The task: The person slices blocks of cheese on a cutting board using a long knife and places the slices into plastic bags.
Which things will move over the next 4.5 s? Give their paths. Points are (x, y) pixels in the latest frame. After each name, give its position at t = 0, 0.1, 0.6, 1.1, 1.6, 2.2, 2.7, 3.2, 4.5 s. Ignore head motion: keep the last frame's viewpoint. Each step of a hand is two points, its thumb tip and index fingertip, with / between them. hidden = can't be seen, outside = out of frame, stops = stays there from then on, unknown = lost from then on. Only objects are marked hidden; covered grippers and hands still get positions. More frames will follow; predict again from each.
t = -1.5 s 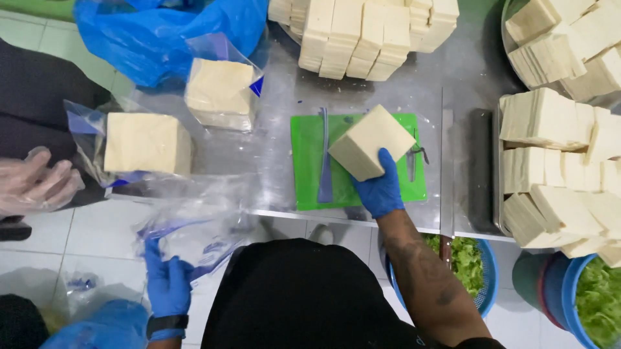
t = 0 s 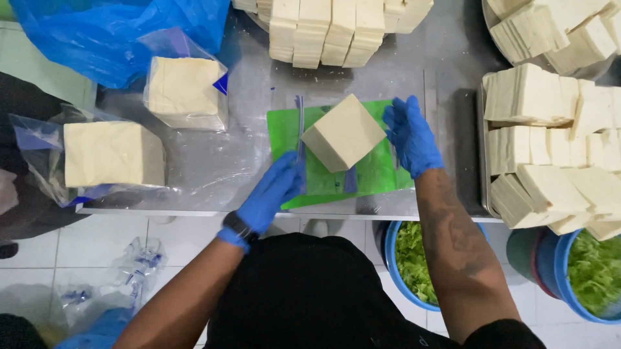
pale square cheese block: (343, 133) (343, 133) (361, 141) (356, 155) (345, 150) (354, 150) stops
long knife with dark wooden handle: (431, 160) (431, 160) (431, 160) (431, 160) (431, 160) (431, 160) (431, 160) (448, 169) (359, 189)
left hand: (290, 172)/(293, 156) (307, 142)/(300, 130) (368, 133)/(348, 132) (351, 150)/(328, 142) (297, 161)/(304, 160) (328, 140)/(310, 128) (344, 147)/(340, 122) (339, 147)/(334, 141) (336, 146)/(337, 125)
right hand: (414, 99)/(393, 104) (402, 90)/(372, 100) (370, 116)/(358, 115) (358, 149)/(351, 123) (352, 144)/(350, 129) (392, 124)/(362, 123) (418, 158)/(420, 155) (445, 233)/(446, 215) (372, 284)/(375, 259)

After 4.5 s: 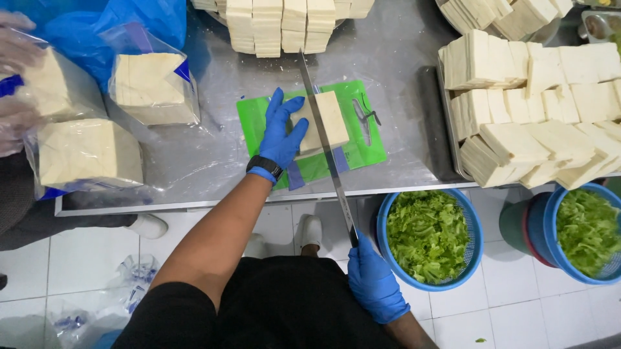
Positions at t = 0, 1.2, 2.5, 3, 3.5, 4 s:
long knife with dark wooden handle: (332, 163) (329, 161) (333, 168) (333, 169) (332, 167) (334, 175)
left hand: (303, 123)/(301, 102) (276, 109)/(271, 98) (306, 121)/(300, 93) stops
right hand: (354, 251)/(355, 229) (347, 253)/(348, 229) (354, 267)/(360, 242) (350, 267)/(355, 242) (351, 262)/(353, 240) (355, 264)/(356, 247)

